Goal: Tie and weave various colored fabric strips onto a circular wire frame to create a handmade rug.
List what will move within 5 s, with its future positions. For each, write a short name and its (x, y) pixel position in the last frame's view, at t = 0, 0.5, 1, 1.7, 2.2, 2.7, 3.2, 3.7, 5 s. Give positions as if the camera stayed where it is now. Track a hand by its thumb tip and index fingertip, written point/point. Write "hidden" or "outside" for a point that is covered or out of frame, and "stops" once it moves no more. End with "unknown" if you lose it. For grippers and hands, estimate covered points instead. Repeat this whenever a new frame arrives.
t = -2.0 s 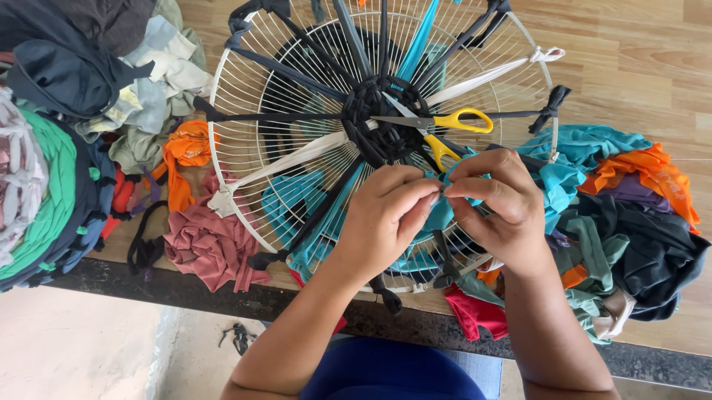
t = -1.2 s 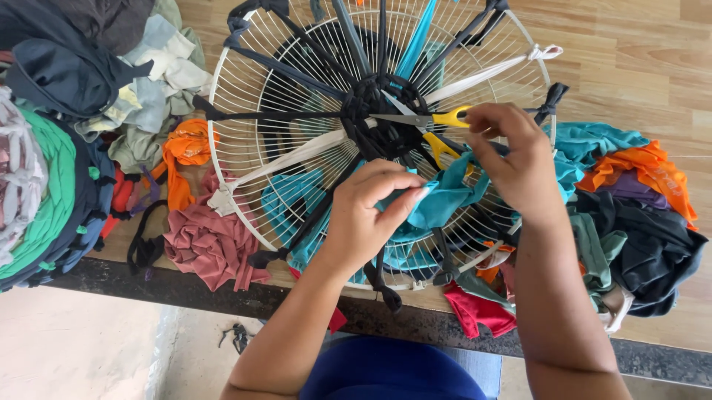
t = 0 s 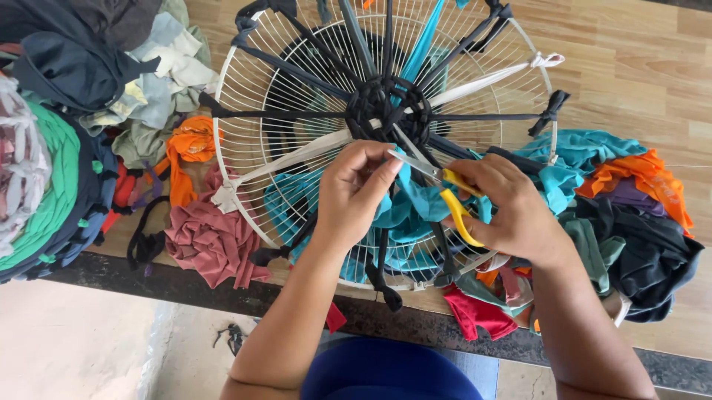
yellow-handled scissors: (442, 181) (431, 182) (437, 186) (431, 184) (433, 187) (431, 187) (436, 146) stops
long teal fabric strip: (412, 200) (409, 198) (413, 198) (409, 198) (411, 200) (411, 199) (426, 201) (446, 205) (445, 194)
left hand: (395, 163)/(396, 157) (389, 162)/(391, 162) (396, 168)/(398, 165) (396, 161)/(398, 162) (398, 166)/(399, 167) (399, 168)/(399, 166) (418, 182)/(413, 172) (440, 210)/(446, 196) (440, 196)/(434, 185)
right hand: (449, 217)/(452, 168) (445, 218)/(444, 170) (445, 222)/(449, 174) (443, 217)/(445, 175) (437, 220)/(449, 178) (434, 223)/(446, 178) (455, 189)/(457, 126) (451, 192)/(455, 185) (461, 188)/(457, 175)

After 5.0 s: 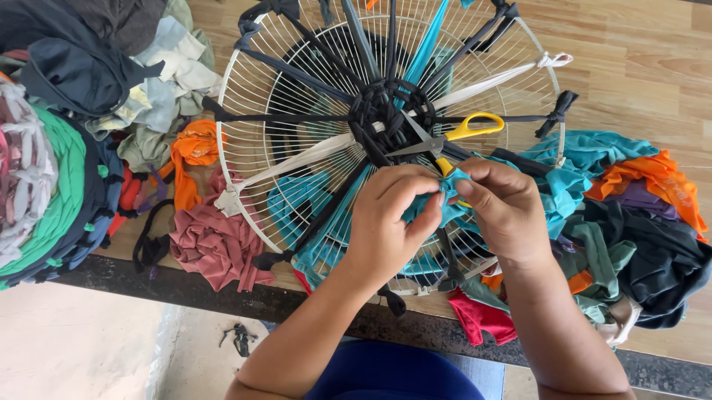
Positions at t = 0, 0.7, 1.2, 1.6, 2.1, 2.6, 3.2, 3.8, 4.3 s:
long teal fabric strip: (447, 194) (443, 203) (438, 211) (435, 214) (435, 219) (438, 212) (443, 207) stops
left hand: (442, 197)/(436, 186) (445, 199)/(439, 181) (434, 202)/(424, 195) (428, 206)/(429, 202) (427, 224)/(426, 215) (426, 215)/(423, 208) (427, 224)/(423, 215) (438, 202)/(432, 191) (435, 194)/(428, 187)
right hand: (463, 188)/(460, 176) (460, 192)/(453, 183) (445, 206)/(453, 197) (437, 224)/(444, 207) (445, 216)/(444, 207) (458, 211)/(452, 183) (480, 192)/(466, 191) (451, 207)/(462, 183) (449, 194)/(454, 184)

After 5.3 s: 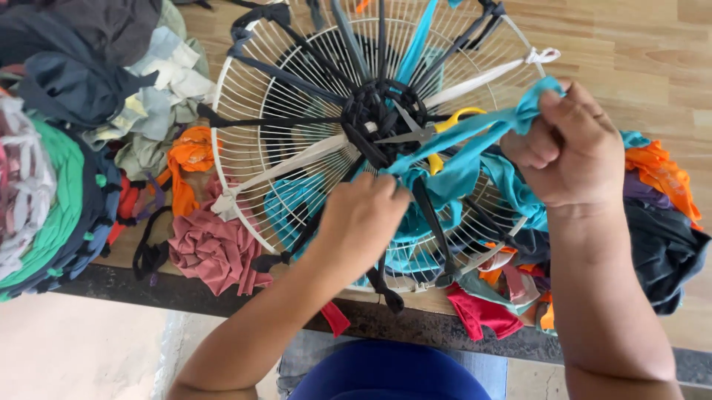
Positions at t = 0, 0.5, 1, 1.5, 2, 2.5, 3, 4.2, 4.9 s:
long teal fabric strip: (473, 139) (482, 151) (435, 155) (449, 143) (466, 147) (443, 167) (513, 151) (454, 194) (446, 203)
left hand: (393, 203)/(392, 200) (440, 213)/(433, 201) (353, 135)/(356, 144) (351, 154)/(355, 151) (390, 166)/(396, 142) (430, 187)/(440, 168) (452, 189)/(464, 175) (447, 161)/(455, 158) (437, 195)/(447, 186)
right hand: (545, 101)/(545, 95) (548, 123)/(535, 123) (559, 153)/(566, 154) (553, 141)/(561, 132) (527, 143)/(533, 131) (488, 161)/(486, 147) (659, 111)/(639, 116) (475, 169)/(472, 146) (461, 197)/(458, 169)

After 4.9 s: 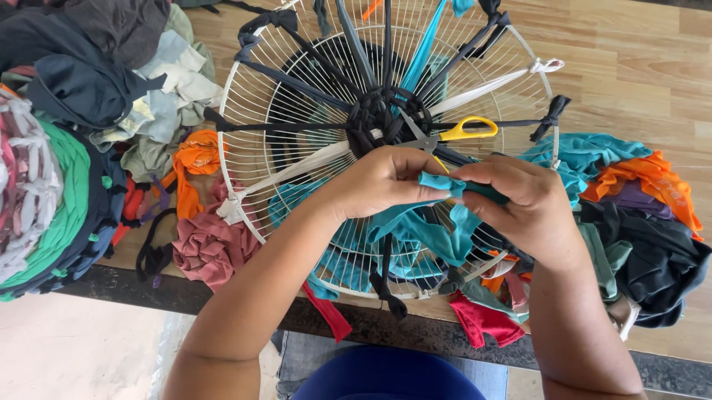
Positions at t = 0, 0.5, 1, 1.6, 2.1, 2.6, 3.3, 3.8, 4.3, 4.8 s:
long teal fabric strip: (448, 206) (449, 204) (445, 200) (458, 198) (444, 187) (442, 194) (453, 202) (456, 206) (462, 206) (448, 212)
left hand: (439, 197)/(449, 188) (426, 203)/(430, 198) (438, 186)/(442, 183) (445, 184)/(442, 184) (440, 166)/(440, 148) (448, 184)/(451, 170) (451, 199)/(452, 188) (456, 202)/(457, 189) (455, 195)/(454, 182) (442, 203)/(434, 190)
right hand: (463, 199)/(461, 172) (461, 202)/(474, 180) (458, 188)/(463, 172) (502, 166)/(505, 164) (448, 196)/(444, 187) (451, 187)/(451, 180) (470, 184)/(472, 175) (471, 191)/(471, 174) (475, 187)/(476, 171) (455, 203)/(463, 194)

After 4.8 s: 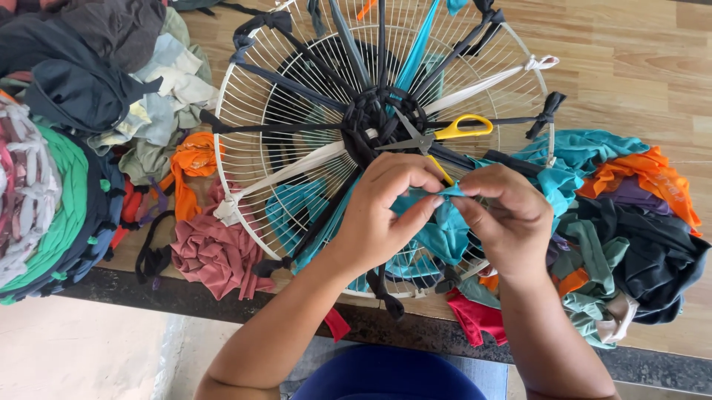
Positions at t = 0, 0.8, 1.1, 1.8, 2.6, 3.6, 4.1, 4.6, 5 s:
long teal fabric strip: (447, 211) (444, 225) (455, 211) (454, 209) (459, 156) (444, 174) (445, 181) (467, 156) (488, 190)
left hand: (441, 202)/(432, 189) (430, 210)/(434, 200) (435, 211)/(437, 206) (451, 199)/(446, 188) (459, 207)/(441, 211) (434, 171)/(435, 158) (430, 173)/(433, 164) (382, 160)/(380, 142) (436, 200)/(431, 198)
right hand: (454, 202)/(462, 193) (453, 198)/(453, 186) (486, 185)/(478, 179) (472, 188)/(468, 179) (518, 111)/(512, 113) (466, 184)/(468, 170) (457, 220)/(452, 205) (536, 148)/(550, 134) (557, 194)/(546, 188)

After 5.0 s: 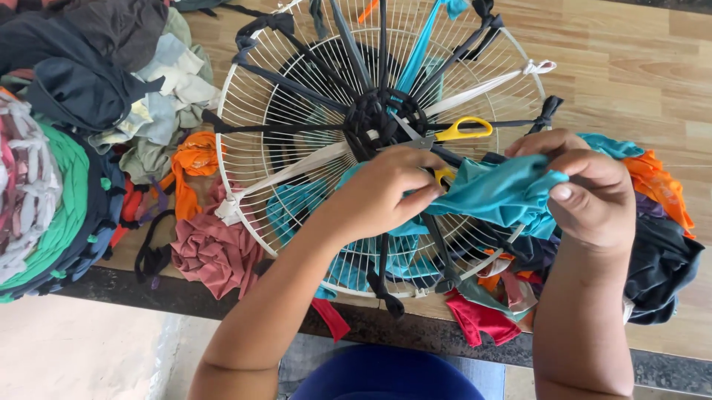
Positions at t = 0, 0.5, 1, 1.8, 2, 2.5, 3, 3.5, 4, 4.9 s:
long teal fabric strip: (489, 189) (458, 187) (503, 170) (421, 181) (418, 180) (443, 133) (548, 165) (511, 167) (516, 177) (459, 200)
left hand: (438, 199)/(433, 197) (454, 164)/(467, 152) (392, 180)/(387, 162) (387, 172)/(396, 157) (392, 150)/(398, 134) (345, 133)/(353, 126) (367, 154)/(371, 154) (484, 221)/(489, 169) (475, 242)/(474, 230) (457, 193)/(453, 180)
right hand: (557, 193)/(547, 186) (494, 221)/(494, 201) (556, 147)/(566, 150) (445, 221)/(445, 207) (449, 185)/(451, 163) (528, 123)/(523, 110) (690, 92)/(671, 82) (508, 127)/(501, 126) (539, 123)/(526, 115) (473, 213)/(496, 194)

